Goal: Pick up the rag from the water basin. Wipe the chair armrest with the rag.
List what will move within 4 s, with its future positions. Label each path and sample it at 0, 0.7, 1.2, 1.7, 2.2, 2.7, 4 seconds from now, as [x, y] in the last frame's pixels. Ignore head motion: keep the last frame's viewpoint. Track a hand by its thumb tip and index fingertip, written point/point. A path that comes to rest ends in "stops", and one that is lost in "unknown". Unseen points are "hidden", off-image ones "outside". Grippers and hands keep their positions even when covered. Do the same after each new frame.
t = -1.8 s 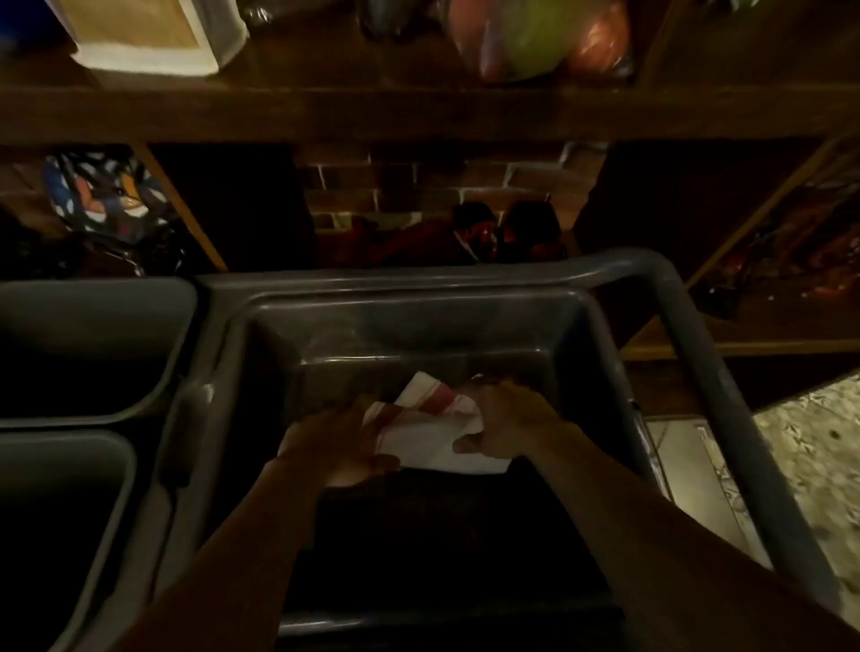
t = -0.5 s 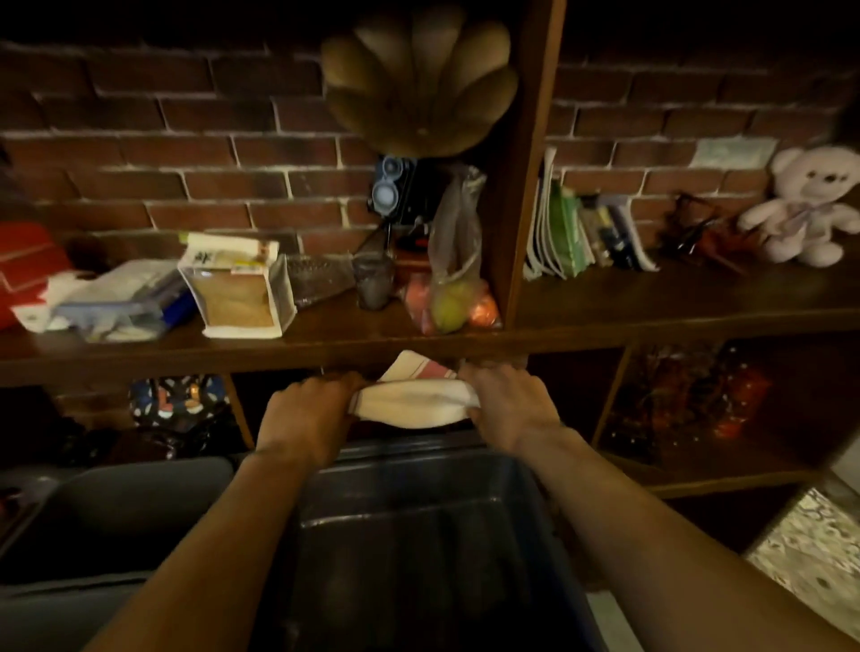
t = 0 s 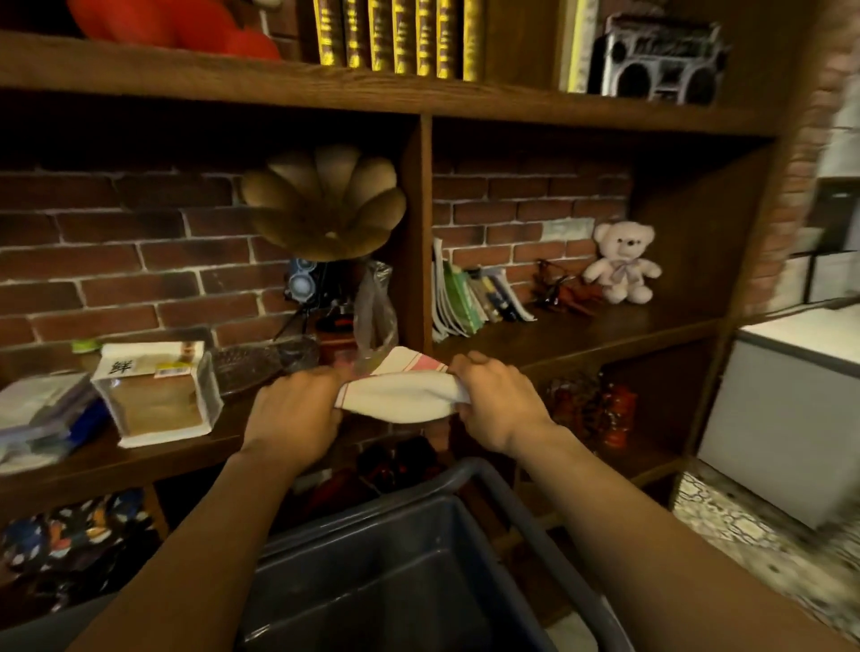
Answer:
white rag with red stripes: [402, 390] [760, 462] outside outside outside outside outside
left hand: [338, 406]/[355, 375] [679, 443]/[704, 426] outside outside outside outside outside
right hand: [460, 406]/[452, 376] [845, 518]/[817, 445] outside outside outside outside outside

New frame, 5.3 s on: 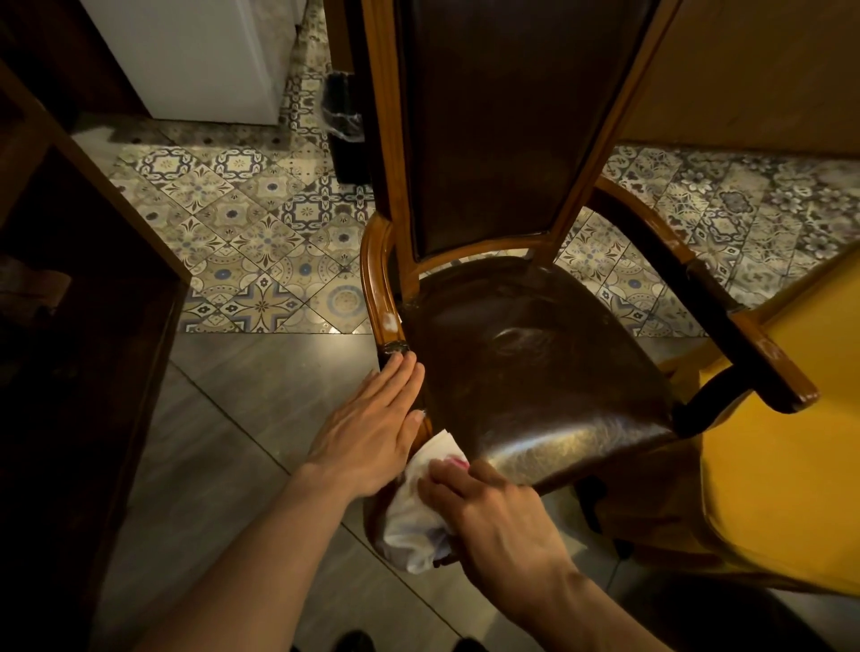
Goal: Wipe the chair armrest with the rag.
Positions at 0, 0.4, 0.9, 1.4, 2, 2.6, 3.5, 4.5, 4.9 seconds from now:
white rag with red stripes: [419, 501] [434, 485] [464, 319] [368, 327] [352, 278] [364, 312] [360, 267] [518, 236] [735, 212]
left hand: [420, 406]/[420, 355] [427, 405]/[417, 353] [449, 391]/[402, 353] [451, 389]/[401, 363] [452, 395]/[402, 360] [452, 396]/[403, 361] [452, 395]/[401, 358] [481, 265]/[513, 205] [643, 223]/[729, 164]
right hand: [437, 530]/[408, 468] [471, 478]/[448, 434] [501, 316]/[473, 279] [387, 349]/[350, 321] [361, 290]/[337, 272] [384, 331]/[361, 311] [379, 282]/[352, 253] [554, 264]/[537, 205] [804, 254]/[812, 172]

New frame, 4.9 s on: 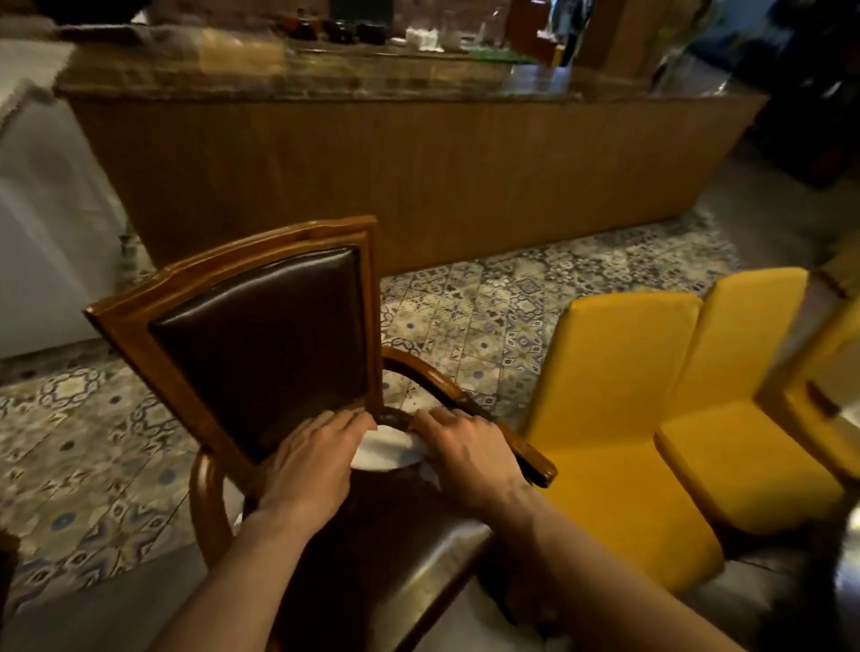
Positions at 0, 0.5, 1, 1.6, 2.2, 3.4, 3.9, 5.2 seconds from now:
white rag with red stripes: [386, 449] [490, 459] [540, 412] [519, 410] [508, 429] [543, 473] [553, 446] [447, 387]
left hand: [345, 465]/[376, 420] [454, 457]/[489, 434] [509, 417]/[533, 399] [497, 426]/[514, 398] [510, 413]/[502, 395] [506, 413]/[496, 393] [505, 414]/[495, 392] [503, 411]/[490, 389]
right hand: [424, 464]/[410, 421] [522, 490]/[515, 455] [556, 421]/[543, 385] [525, 425]/[521, 390] [509, 441]/[504, 420] [579, 512]/[568, 473] [591, 471]/[583, 437] [470, 387]/[440, 384]

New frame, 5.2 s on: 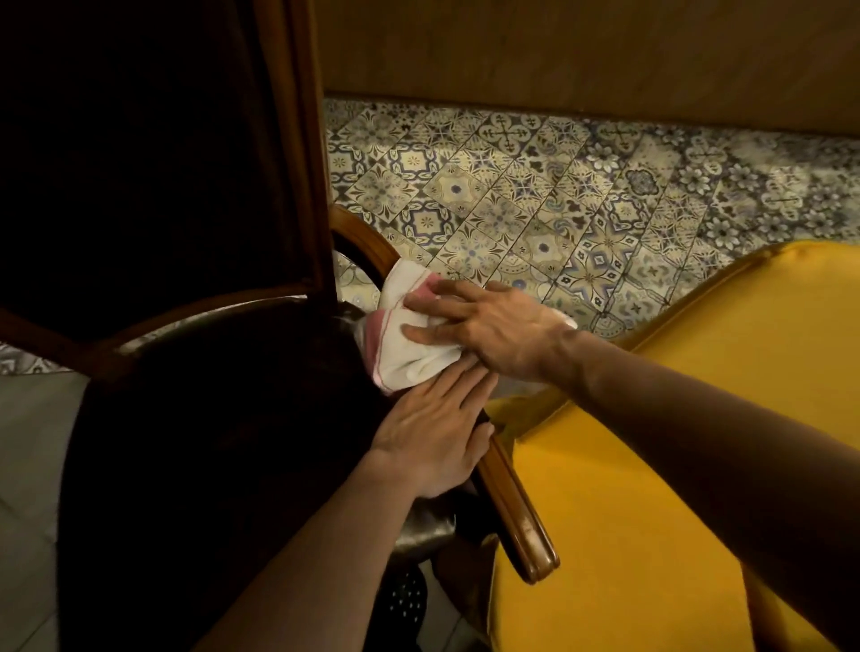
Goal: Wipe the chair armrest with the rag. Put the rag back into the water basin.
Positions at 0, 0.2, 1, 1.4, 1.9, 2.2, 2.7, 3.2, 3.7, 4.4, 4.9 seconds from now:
white rag with red stripes: [414, 329] [409, 332] [381, 271] [408, 319] [426, 319] [439, 331] [479, 337] outside hidden hidden hidden
left hand: [498, 419]/[495, 360] [496, 420]/[494, 362] [496, 417]/[494, 362] [498, 419]/[494, 359] [463, 373]/[458, 348] [439, 384]/[451, 304] [417, 331]/[456, 302] outside unknown
right hand: [459, 343]/[401, 320] [469, 338]/[406, 319] [445, 273]/[380, 252] [477, 332]/[414, 300] [486, 353]/[427, 322] [480, 360]/[450, 312] [526, 334]/[515, 306] outside unknown

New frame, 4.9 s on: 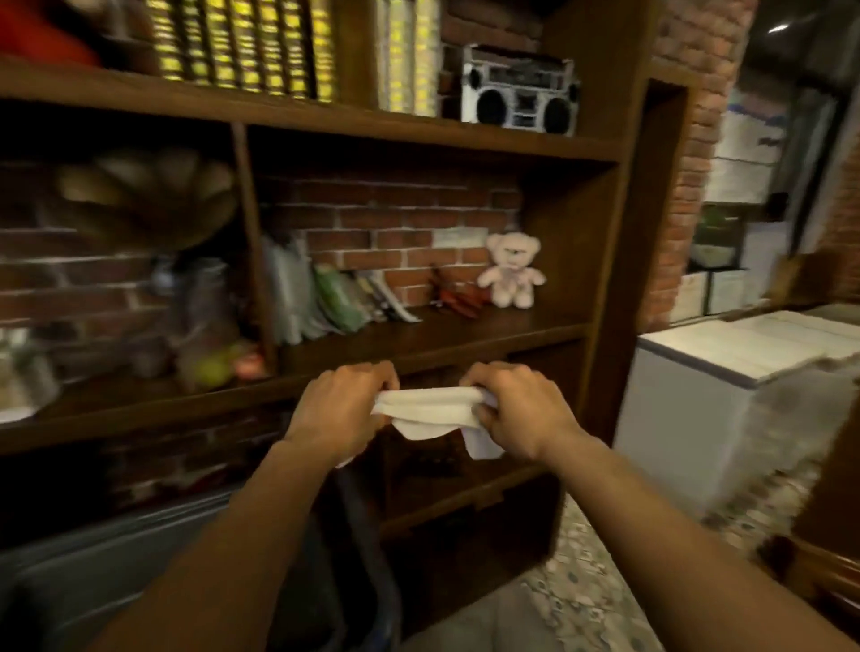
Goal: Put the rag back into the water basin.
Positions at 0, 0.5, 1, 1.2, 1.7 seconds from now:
white rag with red stripes: [433, 411] [146, 471] [153, 510] [140, 544] [139, 645]
left hand: [386, 418]/[392, 396] [85, 492]/[82, 464] [104, 530]/[107, 501] [93, 564]/[100, 540] outside/[110, 639]
right hand: [472, 404]/[458, 388] [189, 450]/[172, 438] [191, 490]/[179, 477] [180, 524]/[169, 512] [170, 624]/[165, 606]

